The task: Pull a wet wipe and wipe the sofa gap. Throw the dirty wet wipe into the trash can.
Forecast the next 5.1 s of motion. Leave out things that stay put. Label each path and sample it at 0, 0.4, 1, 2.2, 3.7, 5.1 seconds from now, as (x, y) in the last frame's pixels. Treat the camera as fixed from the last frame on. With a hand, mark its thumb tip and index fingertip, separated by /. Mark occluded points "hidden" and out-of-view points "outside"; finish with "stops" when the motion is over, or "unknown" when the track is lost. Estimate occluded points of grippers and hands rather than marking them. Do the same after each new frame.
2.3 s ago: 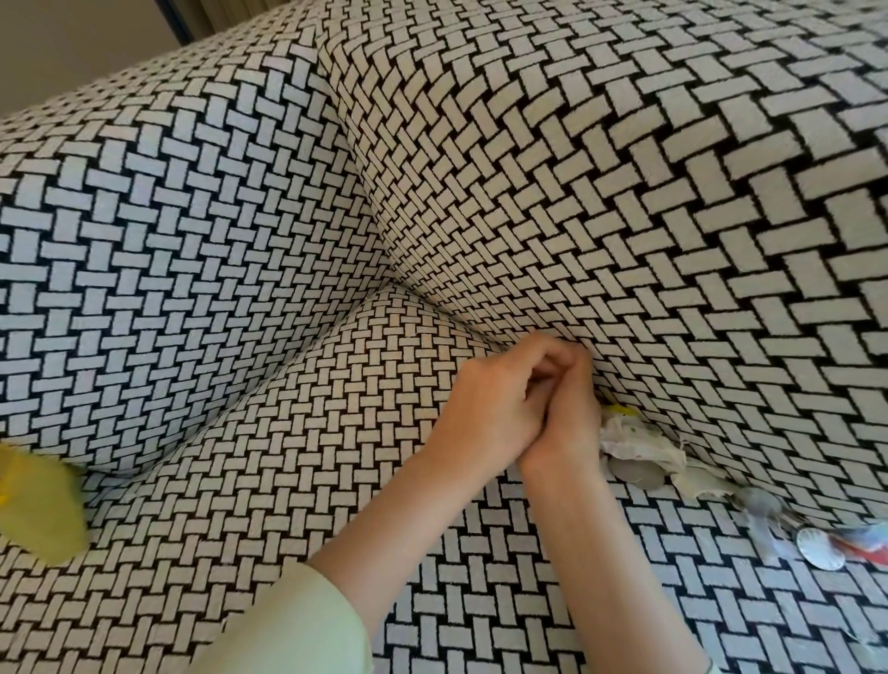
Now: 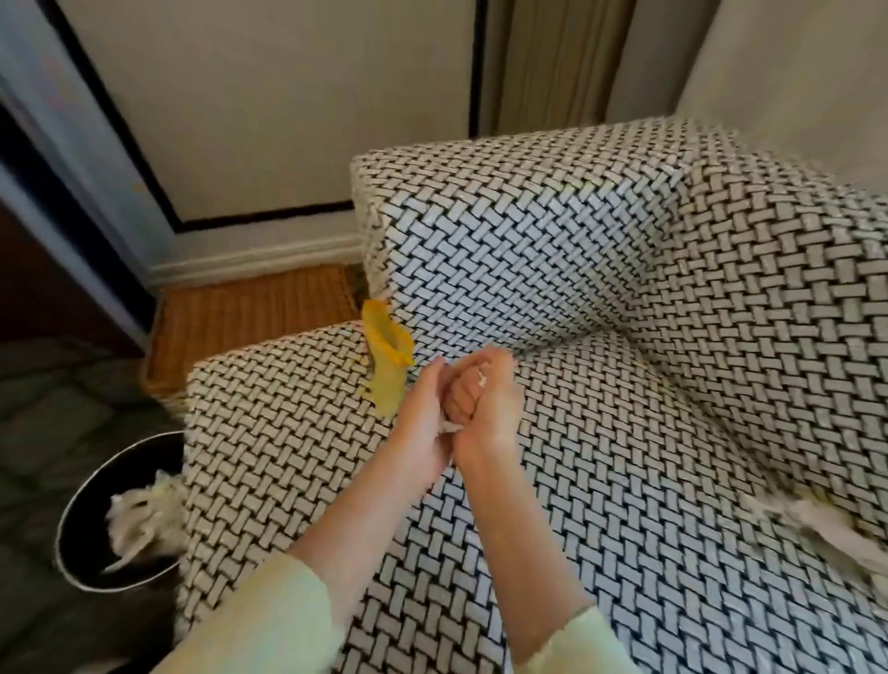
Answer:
handful of white paper scraps: (465, 403) (154, 481) (124, 508) (142, 525) stops
right hand: (476, 353)/(478, 377) (187, 401)/(171, 431) (161, 440)/(169, 464) (515, 424)/(495, 399) (814, 569)/(833, 551) outside

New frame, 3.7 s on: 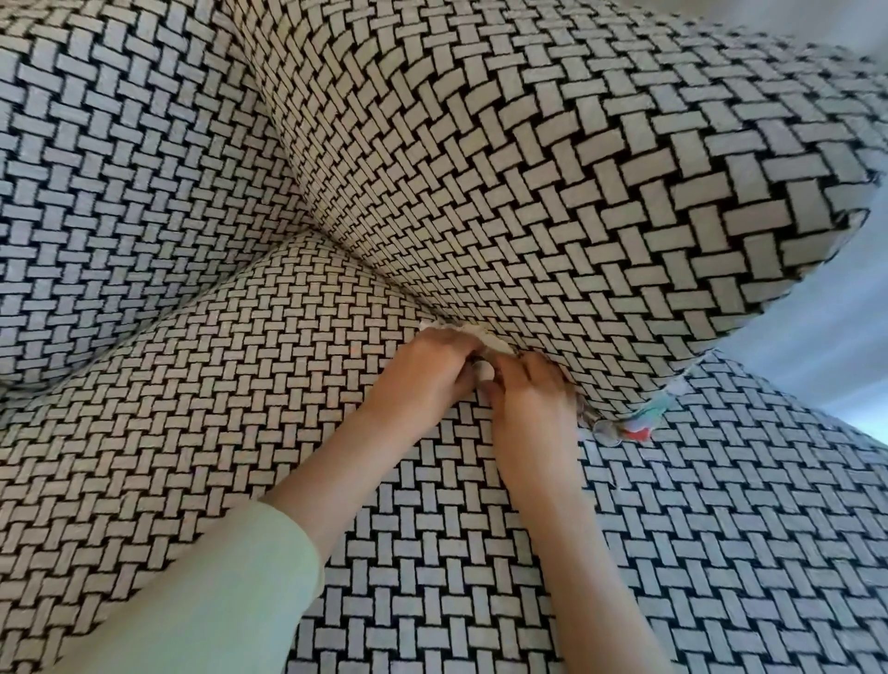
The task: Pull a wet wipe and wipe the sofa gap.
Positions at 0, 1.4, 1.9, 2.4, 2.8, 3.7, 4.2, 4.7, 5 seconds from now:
silver coins: hidden hidden (501, 424) (491, 426) (386, 403) outside hidden hidden hidden
left hand: (479, 358)/(490, 336) (501, 377)/(503, 387) (507, 382)/(523, 392) (500, 389)/(528, 384) (374, 357)/(400, 351) outside outside outside outside
right hand: (491, 395)/(498, 372) (551, 407)/(534, 379) (525, 402)/(498, 371) (585, 427)/(571, 413) (436, 412)/(433, 417) outside unknown

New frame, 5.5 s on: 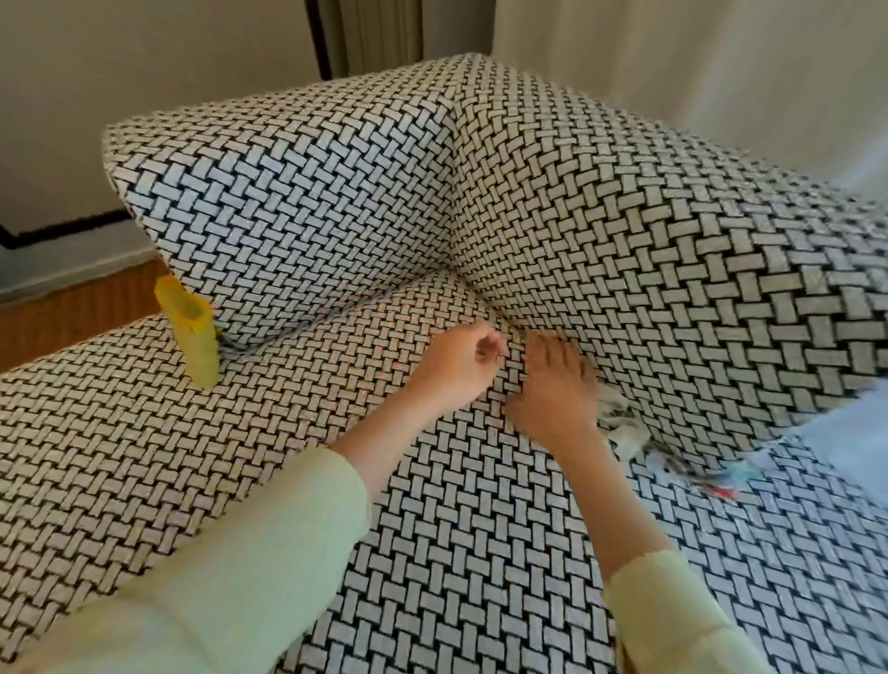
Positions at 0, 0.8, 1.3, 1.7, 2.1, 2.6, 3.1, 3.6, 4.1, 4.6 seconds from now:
crumpled white and yellow tissue: (610, 406) (565, 406) (623, 446) (621, 444) (618, 441) (615, 438) (618, 432) (631, 417) (634, 446) (682, 414)
left hand: (494, 354)/(506, 345) (538, 460)/(498, 352) (535, 455)/(503, 360) (535, 424)/(551, 403) (531, 414)/(541, 404) (552, 433)/(564, 401) (568, 400)/(572, 388) (584, 393)/(578, 359) (641, 441)/(664, 402) (638, 459)/(633, 412)
right hand: (514, 395)/(537, 328) (512, 360)/(567, 376) (522, 399)/(587, 414) (556, 406)/(596, 402) (614, 427)/(607, 398) (612, 428)/(606, 395) (642, 440)/(624, 410) (627, 417)/(617, 406) (641, 400)/(620, 403) (660, 408)/(671, 452)

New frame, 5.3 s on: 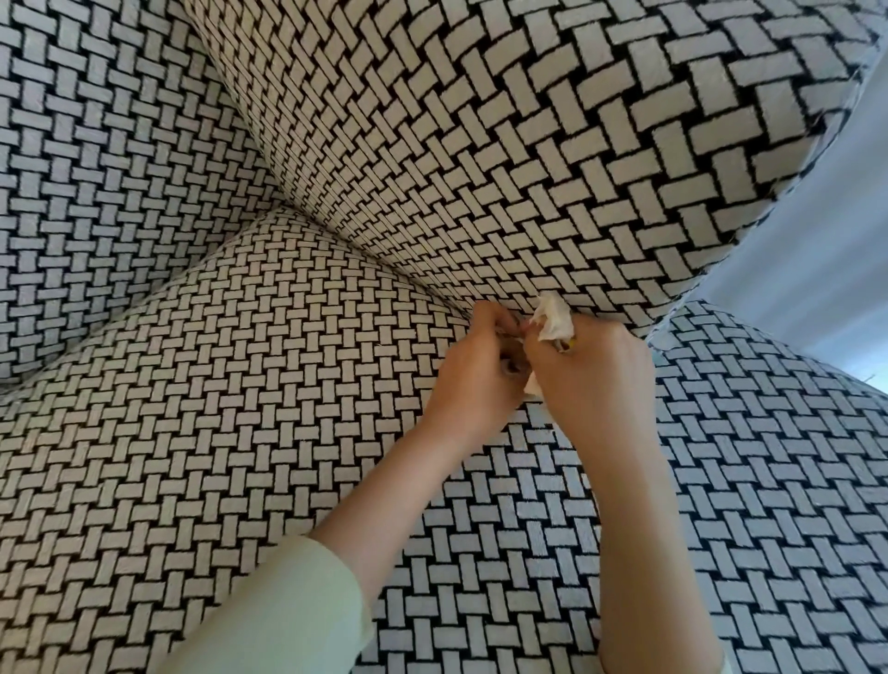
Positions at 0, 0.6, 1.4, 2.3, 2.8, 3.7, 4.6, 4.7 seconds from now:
crumpled white and yellow tissue: (552, 324) (461, 341) (532, 398) (653, 430) (647, 440) (659, 452) (443, 391) (433, 384)
colourful plastic wrapper: (628, 374) (628, 374) hidden (572, 382) (591, 405) (517, 356) (567, 362) (561, 359)
left hand: (523, 360)/(520, 330) (451, 411)/(459, 335) (524, 384)/(521, 335) (547, 381)/(562, 371) (626, 470)/(596, 392) (446, 327)/(453, 332) (423, 321)/(453, 322) (422, 301)/(458, 305)
right hand: (535, 311)/(556, 366) (458, 351)/(444, 361) (534, 362)/(540, 375) (589, 382)/(584, 394) (604, 390)/(602, 394) (595, 409)/(568, 372) (407, 394)/(401, 392) (409, 384)/(406, 389)

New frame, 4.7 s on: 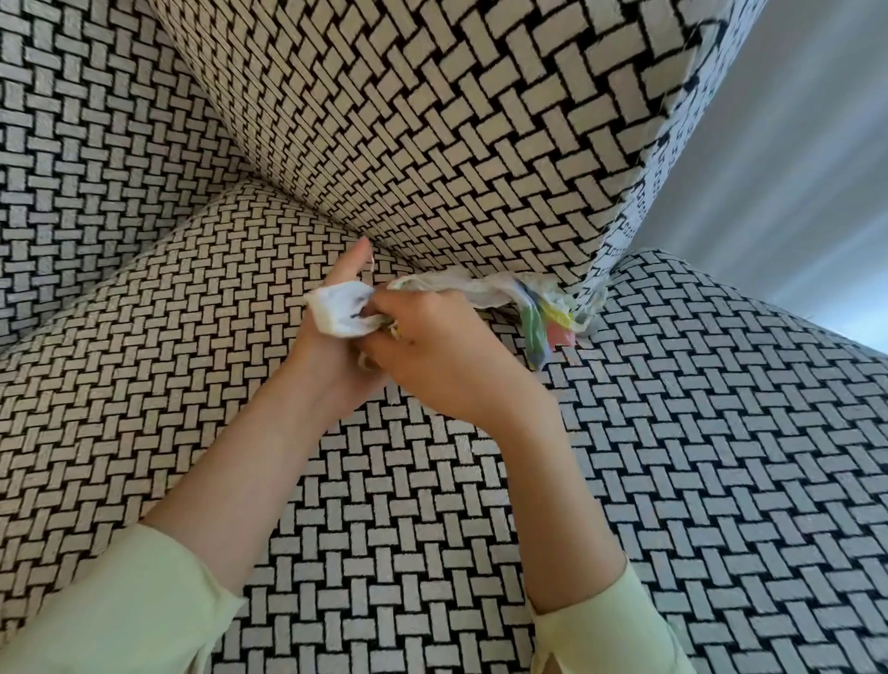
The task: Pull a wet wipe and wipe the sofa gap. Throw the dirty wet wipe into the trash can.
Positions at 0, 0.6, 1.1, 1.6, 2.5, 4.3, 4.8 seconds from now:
crumpled white and yellow tissue: (388, 331) (431, 287) (447, 336) (455, 330) (403, 312) hidden outside
colourful plastic wrapper: (511, 303) (539, 316) (556, 326) (548, 313) (400, 351) hidden outside
left hand: (377, 253)/(415, 258) (397, 318)/(415, 308) (435, 308)/(466, 298) (444, 303)/(440, 362) (397, 285)/(423, 294) unknown
right hand: (364, 330)/(363, 336) (426, 303)/(418, 263) (435, 339)/(438, 331) (457, 330)/(444, 306) (397, 295)/(398, 283) unknown

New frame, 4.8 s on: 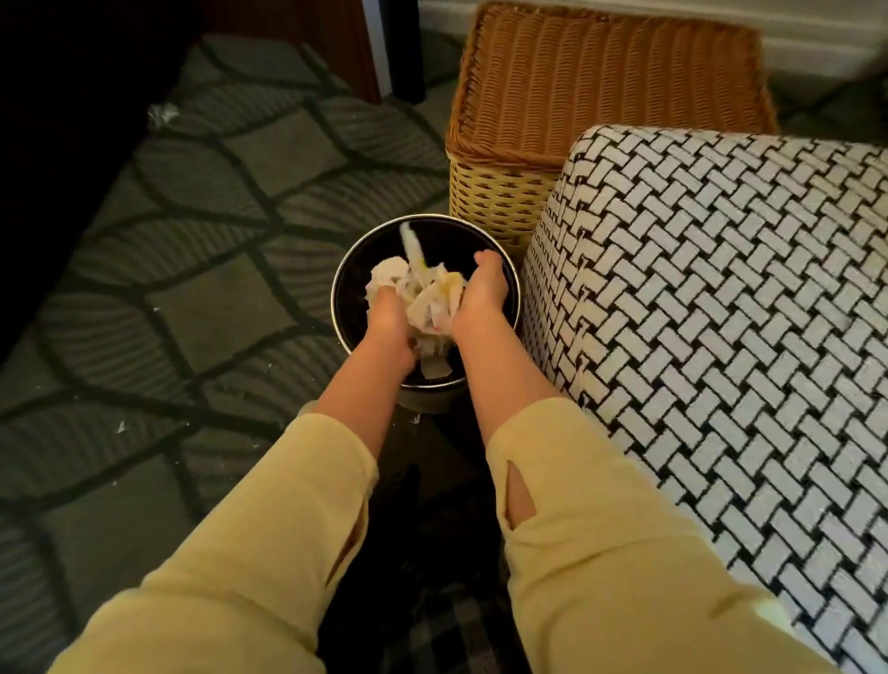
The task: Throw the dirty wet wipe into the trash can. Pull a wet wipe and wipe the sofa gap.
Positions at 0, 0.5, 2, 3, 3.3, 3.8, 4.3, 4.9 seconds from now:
crumpled white and yellow tissue: (420, 292) (446, 303) hidden hidden hidden hidden hidden hidden
colourful plastic wrapper: (441, 299) (465, 328) hidden hidden hidden hidden hidden hidden
right hand: (467, 250)/(456, 256) (516, 201)/(507, 216) unknown

